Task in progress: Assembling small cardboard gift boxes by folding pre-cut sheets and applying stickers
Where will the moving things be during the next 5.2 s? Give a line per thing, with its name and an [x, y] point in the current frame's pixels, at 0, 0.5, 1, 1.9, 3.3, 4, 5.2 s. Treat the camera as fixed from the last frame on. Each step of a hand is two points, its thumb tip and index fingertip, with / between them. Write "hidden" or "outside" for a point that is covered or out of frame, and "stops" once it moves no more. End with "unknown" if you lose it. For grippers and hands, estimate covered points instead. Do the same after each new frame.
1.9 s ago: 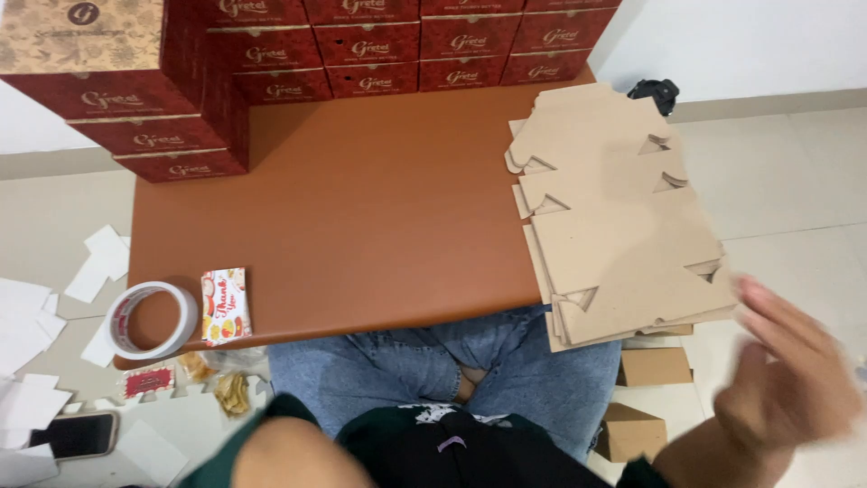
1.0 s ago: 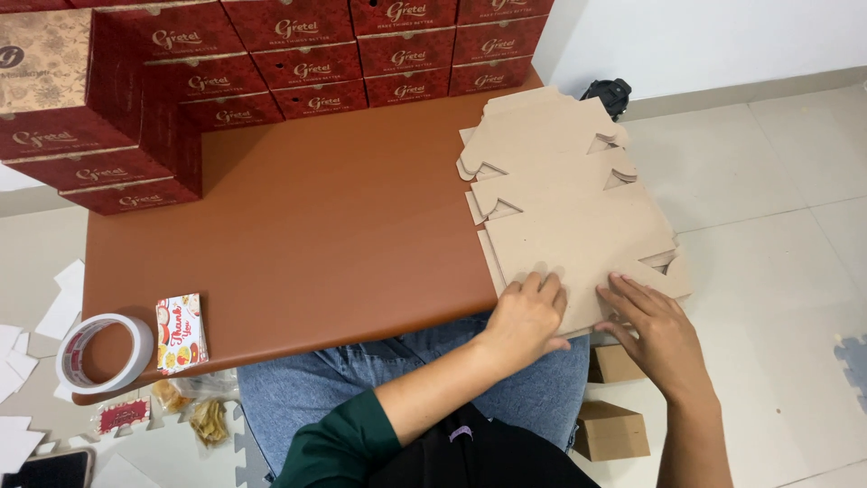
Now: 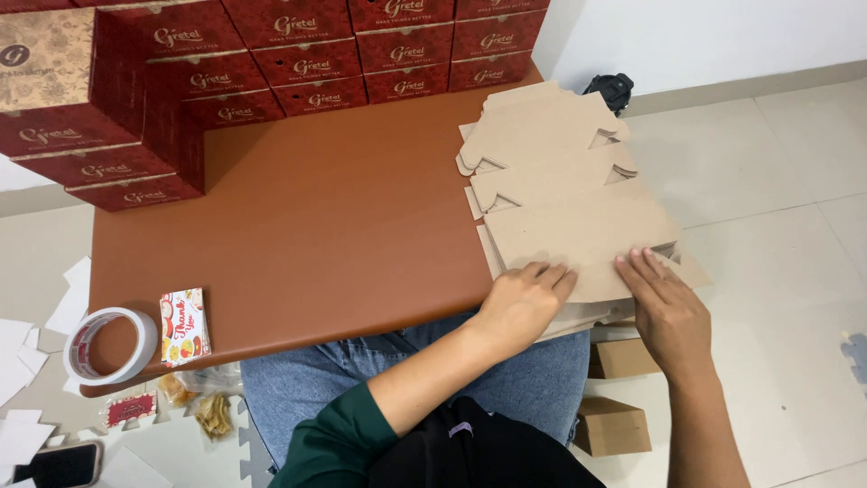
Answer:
die-cut cardboard gift box sheet: [562, 201] [441, 228] [337, 243] [351, 236] [358, 291] [371, 250] [369, 251]
left hand: [555, 292]/[568, 266] [398, 320]/[426, 301] [316, 355]/[317, 339] [283, 302]/[291, 273] [268, 348]/[268, 328] [304, 279]/[279, 256] [349, 309]/[332, 286]
right hand: [637, 284]/[621, 261] [494, 309]/[473, 296] [387, 323]/[373, 322] [349, 326]/[370, 267] [471, 317]/[460, 303] [401, 268]/[410, 230] [406, 273]/[419, 236]

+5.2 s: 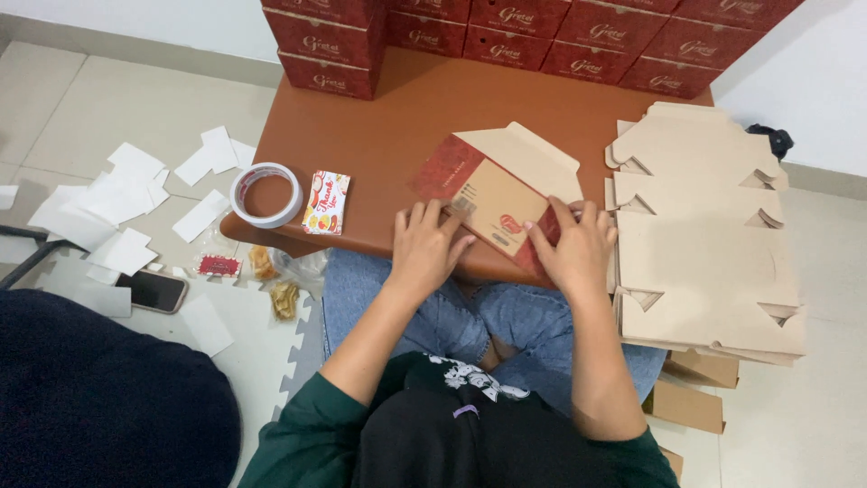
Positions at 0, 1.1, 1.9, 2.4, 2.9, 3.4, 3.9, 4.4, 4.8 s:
die-cut cardboard gift box sheet: [499, 199] [487, 204] [517, 183] [472, 190] [474, 198] [472, 198] [473, 196] [499, 152] [509, 136]
left hand: [471, 240]/[461, 215] [499, 242]/[488, 187] [462, 191]/[480, 152] [460, 227]/[446, 177] [447, 229]/[442, 184] [448, 229]/[442, 183] [452, 228]/[443, 186] [481, 228]/[494, 187] [495, 223]/[489, 155]
right hand: [527, 230]/[550, 202] [522, 200]/[543, 177] [619, 218]/[641, 196] [510, 212]/[502, 178] [477, 177]/[494, 148] [466, 203]/[492, 162] [494, 256]/[505, 217] [570, 114]/[583, 98] [555, 111]/[584, 66]

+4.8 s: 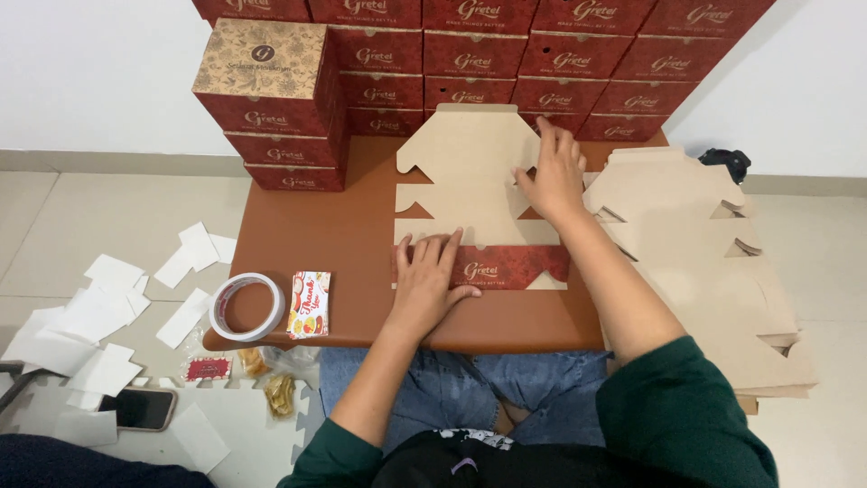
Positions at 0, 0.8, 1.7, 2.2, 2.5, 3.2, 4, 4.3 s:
die-cut cardboard gift box sheet: [477, 206] [480, 233] [476, 239] [480, 242] [475, 249] [486, 252] [478, 244] [480, 244]
left hand: [477, 296]/[460, 231] [460, 336]/[469, 322] [470, 351]/[480, 325] [449, 356]/[426, 311] [412, 361]/[397, 331] [471, 373]/[461, 333] [455, 334]/[404, 282] [459, 335]/[469, 308]
right hand: [519, 173]/[539, 129] [563, 338]/[553, 312] [486, 325]/[502, 283] [487, 360]/[493, 322] [496, 357]/[497, 326] [510, 354]/[500, 328] [513, 329]/[552, 285] [514, 329]/[561, 275]

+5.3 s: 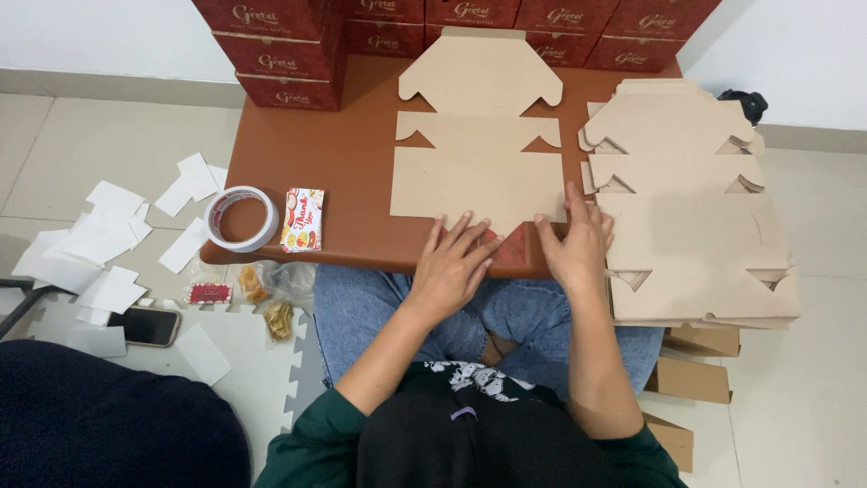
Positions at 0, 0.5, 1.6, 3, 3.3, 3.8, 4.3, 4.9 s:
left hand: [490, 261]/[499, 243] [492, 261]/[502, 241] [492, 262]/[501, 243] [406, 193]/[408, 165] [393, 164]/[388, 149] [419, 184]/[396, 152] [462, 226]/[439, 191] [438, 187]/[388, 143]
right hand: [540, 220]/[572, 188] [538, 218]/[577, 188] [536, 204]/[543, 187] [458, 251]/[459, 206] [457, 254]/[459, 210] [458, 265]/[459, 216] [459, 272]/[477, 209] [514, 171]/[521, 150]

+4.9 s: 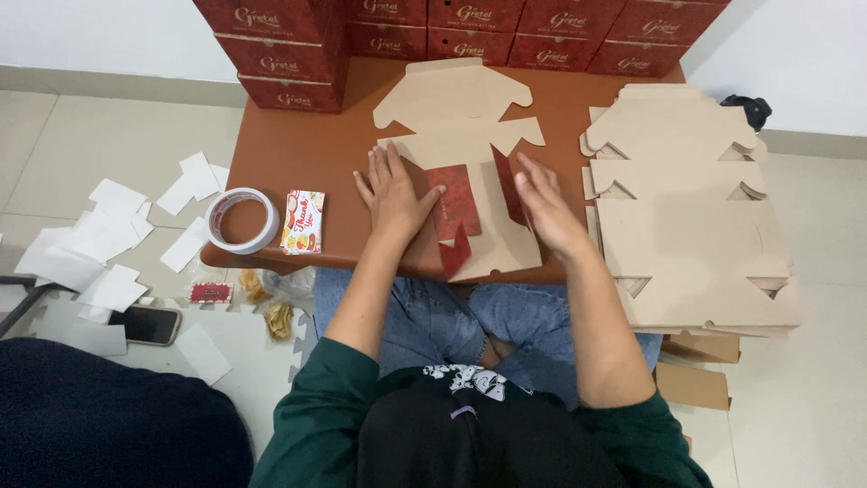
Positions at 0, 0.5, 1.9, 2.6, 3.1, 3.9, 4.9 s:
die-cut cardboard gift box sheet: [467, 174] [472, 175] [470, 178] [468, 178] [467, 179] [473, 218] [470, 214]
left hand: [441, 192]/[391, 146] [442, 195]/[405, 135] [433, 192]/[396, 127] [429, 183]/[430, 123] [441, 176]/[440, 144] [458, 201]/[454, 169] [444, 178]/[439, 158]
right hand: [518, 178]/[526, 155] [522, 159]/[545, 150] [474, 168]/[490, 133] [472, 168]/[488, 133] [472, 172]/[489, 138] [509, 173]/[539, 131] [489, 131]/[508, 102]

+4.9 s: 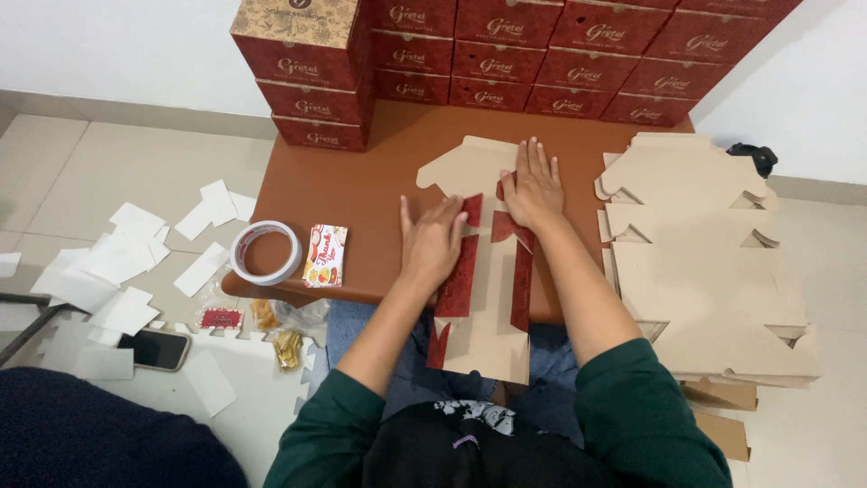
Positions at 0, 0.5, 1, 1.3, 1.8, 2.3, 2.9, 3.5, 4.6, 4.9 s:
die-cut cardboard gift box sheet: [485, 251] [478, 252] [484, 254] [485, 255] [494, 241] [469, 232] [459, 219] [481, 218] [470, 216] [469, 215]
left hand: [462, 217]/[458, 197] [443, 176]/[423, 156] [486, 208]/[475, 173] [483, 194]/[473, 161] [443, 189]/[412, 172] [392, 205]/[368, 208] [428, 274]/[418, 234] [497, 250]/[505, 220] [505, 248]/[511, 240] [521, 261]/[529, 254]
right hand: [505, 172]/[524, 145] [503, 175]/[523, 147] [503, 177]/[523, 149] [507, 172]/[527, 145] [566, 273]/[583, 225] [560, 321]/[585, 282] [525, 267]/[530, 234] [584, 294]/[593, 282] [556, 269]/[552, 267] [563, 266]/[548, 261]

